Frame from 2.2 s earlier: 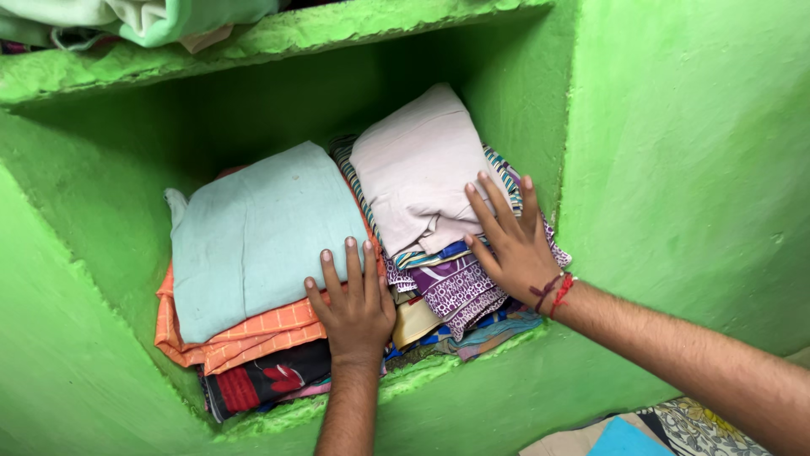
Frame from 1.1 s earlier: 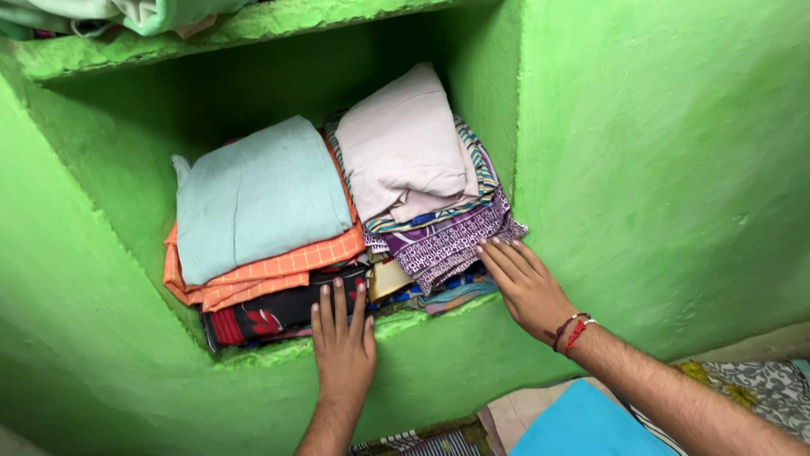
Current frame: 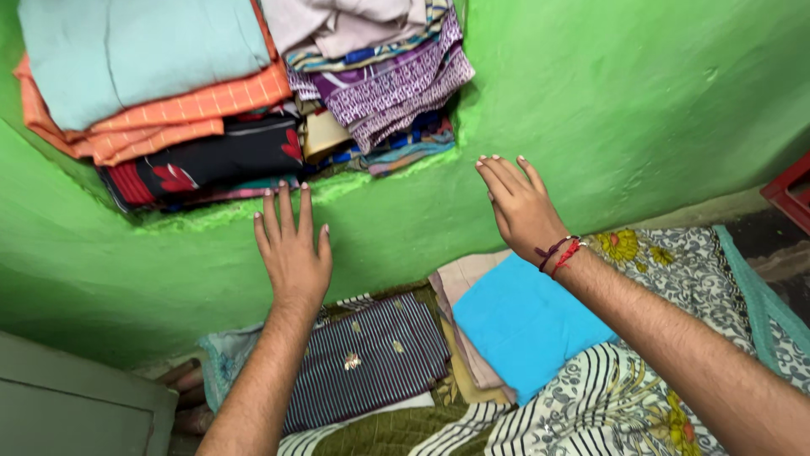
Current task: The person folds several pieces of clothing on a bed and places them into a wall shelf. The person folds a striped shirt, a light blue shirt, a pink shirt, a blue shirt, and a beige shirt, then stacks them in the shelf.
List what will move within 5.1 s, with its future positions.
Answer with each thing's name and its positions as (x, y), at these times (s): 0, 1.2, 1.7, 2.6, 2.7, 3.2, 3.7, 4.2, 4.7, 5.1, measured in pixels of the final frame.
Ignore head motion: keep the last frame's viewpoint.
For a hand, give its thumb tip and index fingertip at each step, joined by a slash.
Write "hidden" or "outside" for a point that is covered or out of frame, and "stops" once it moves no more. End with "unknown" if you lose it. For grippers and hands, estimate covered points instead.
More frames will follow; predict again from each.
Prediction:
bright blue folded garment: (529, 323) (529, 323) (529, 323) (534, 305) (535, 304) (546, 302) (541, 303) (563, 296) (533, 293) (538, 290)
left hand: (324, 230)/(302, 186) (421, 319)/(408, 284) (467, 345)/(463, 317) (482, 350)/(481, 331) (480, 348)/(483, 329) (477, 329)/(489, 309) (494, 345)/(501, 335) (503, 325)/(513, 312) (464, 328)/(460, 305) (477, 335)/(464, 307)
right hand: (495, 197)/(480, 164) (526, 307)/(518, 289) (540, 334)/(535, 310) (579, 325)/(595, 309) (579, 325)/(596, 307) (581, 325)/(599, 305) (580, 324)/(598, 302) (585, 324)/(599, 299) (566, 323)/(578, 308) (567, 323)/(580, 305)

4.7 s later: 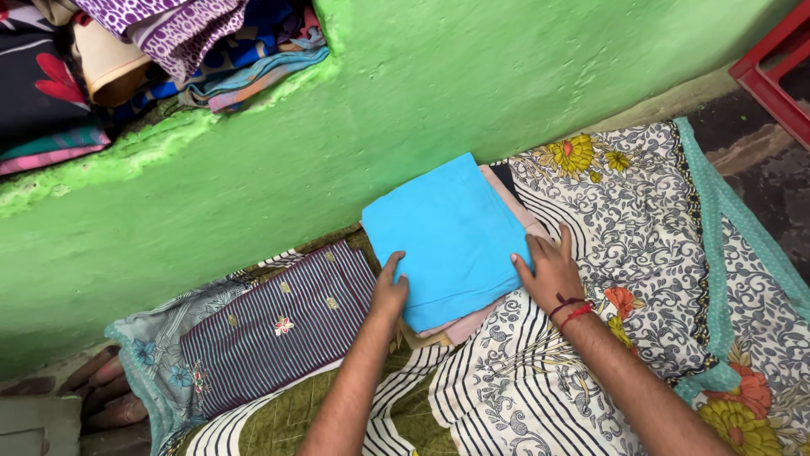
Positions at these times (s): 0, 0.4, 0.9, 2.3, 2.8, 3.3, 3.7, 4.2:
bright blue folded garment: (447, 241) (449, 240) (451, 239) (453, 235) (448, 234) (442, 224) (427, 213) (385, 186)
left hand: (406, 276)/(402, 251) (417, 284)/(402, 255) (400, 269)/(370, 244) (417, 255)/(388, 236) (413, 276)/(385, 242) (395, 267)/(363, 229) (375, 264)/(338, 223) (321, 255)/(268, 210)
right hand: (516, 258)/(529, 239) (517, 257)/(531, 235) (541, 223)/(535, 223) (494, 244)/(498, 224) (495, 254)/(497, 222) (496, 249)/(499, 224) (490, 240)/(492, 215) (469, 221)/(467, 192)

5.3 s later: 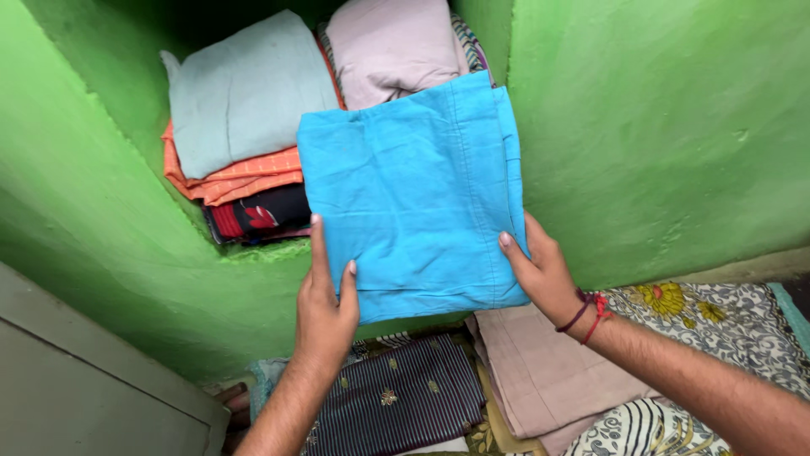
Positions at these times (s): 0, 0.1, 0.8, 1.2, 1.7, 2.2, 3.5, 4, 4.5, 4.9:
bright blue folded garment: (414, 199) (403, 193) (297, 69) (289, 86) (283, 82) (283, 66) (272, 56) (257, 63) stops
left hand: (350, 267)/(312, 216) (338, 261)/(321, 208) (246, 149)/(233, 102) (242, 144)/(225, 113) (311, 175)/(299, 131) (273, 120)/(255, 74) (274, 158)/(262, 122) (281, 211)/(270, 173) (295, 239)/(275, 196) (327, 273)/(312, 233)
right hand: (503, 235)/(500, 208) (495, 225)/(491, 199) (413, 98)/(408, 73) (380, 109)/(376, 93) (379, 93)/(373, 86) (389, 77)/(378, 88) (386, 89)/(380, 90) (394, 173)/(376, 145) (447, 200)/(429, 175) (481, 241)/(460, 219)

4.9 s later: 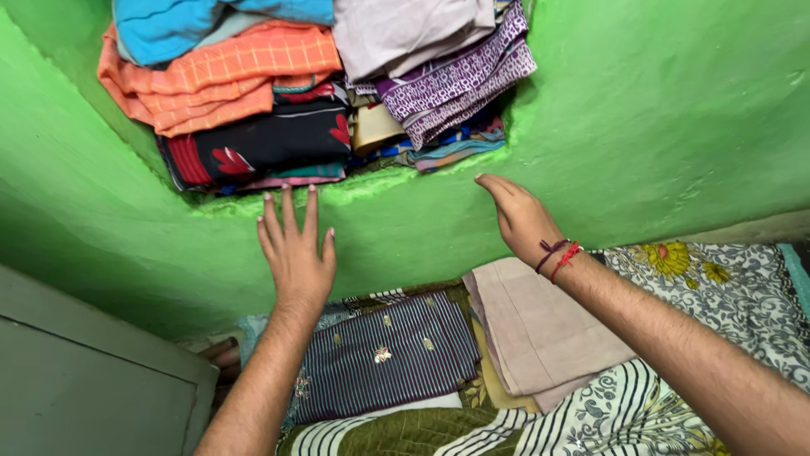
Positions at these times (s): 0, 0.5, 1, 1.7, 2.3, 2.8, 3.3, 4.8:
pinkish beige folded garment: (547, 329) (547, 329) (547, 329) (547, 329) (551, 305) (553, 303) (556, 298) (561, 293)
left hand: (328, 232)/(311, 188) (374, 268)/(360, 228) (420, 291)/(407, 256) (469, 332)/(455, 299) (500, 356)/(499, 324) (502, 358)/(498, 324) (502, 356)/(498, 323) (532, 390)/(523, 343)
right hand: (502, 202)/(480, 177) (519, 252)/(500, 229) (546, 294)/(528, 272) (585, 335)/(575, 314) (615, 329)/(627, 315) (611, 327)/(621, 327) (610, 324)/(620, 313) (617, 300)/(620, 284)

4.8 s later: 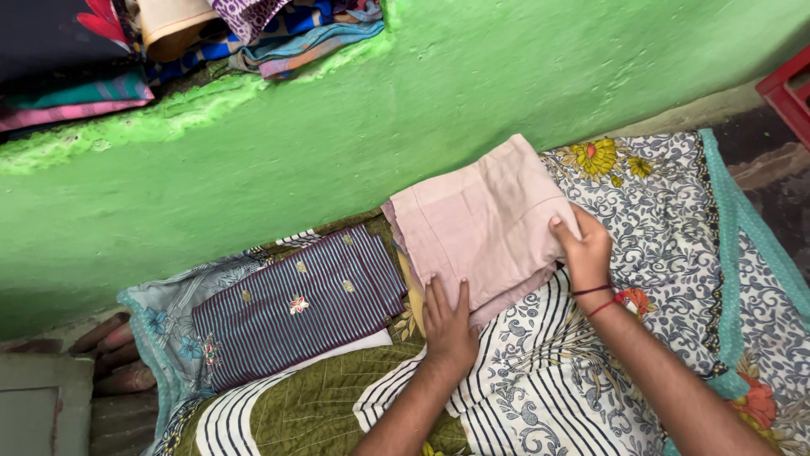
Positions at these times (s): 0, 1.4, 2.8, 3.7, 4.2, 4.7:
pinkish beige folded garment: (481, 228) (486, 226) (481, 248) (482, 237) (480, 244) (500, 229)
left hand: (472, 327)/(459, 280) (405, 297)/(422, 247) (422, 285)/(397, 254) (444, 287)/(436, 260) (429, 274)/(439, 258) (448, 270)/(454, 253)
right hand: (553, 220)/(555, 201) (563, 225)/(551, 212) (547, 243)/(530, 234) (557, 245)/(550, 226) (557, 249)/(545, 230) (575, 244)/(568, 221)

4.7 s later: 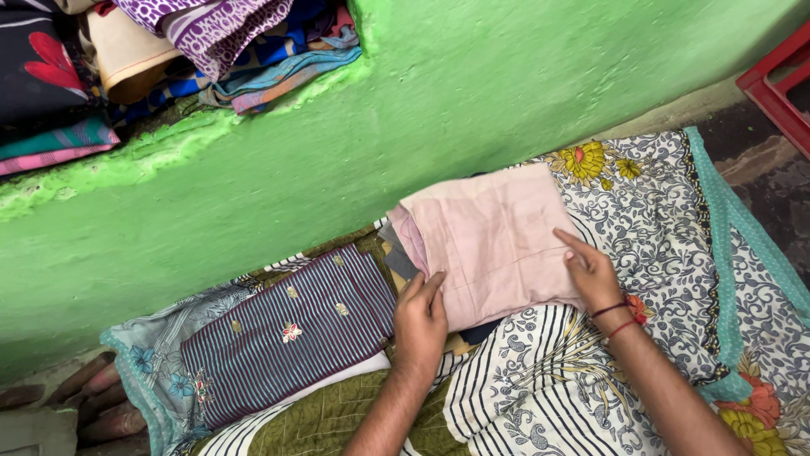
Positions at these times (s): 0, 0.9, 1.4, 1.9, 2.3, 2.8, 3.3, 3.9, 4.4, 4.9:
pinkish beige folded garment: (489, 246) (463, 224) (463, 233) (457, 239) (458, 241) (460, 245) (461, 245) (464, 255) (462, 256) (465, 277)
left hand: (437, 292)/(442, 274) (487, 270)/(493, 243) (441, 291)/(436, 274) (454, 261)/(448, 234) (454, 264)/(444, 238) (466, 272)/(411, 252) (463, 264)/(424, 257) (464, 272)/(442, 256) (465, 284)/(422, 266) (460, 307)/(436, 297)
right hand: (565, 255)/(557, 232) (517, 258)/(498, 234) (458, 284)/(444, 268) (496, 253)/(493, 228) (492, 253)/(484, 228) (491, 257)/(502, 234) (486, 251)/(492, 234) (495, 262)/(486, 255) (490, 267)/(493, 252) (492, 285)/(482, 278)

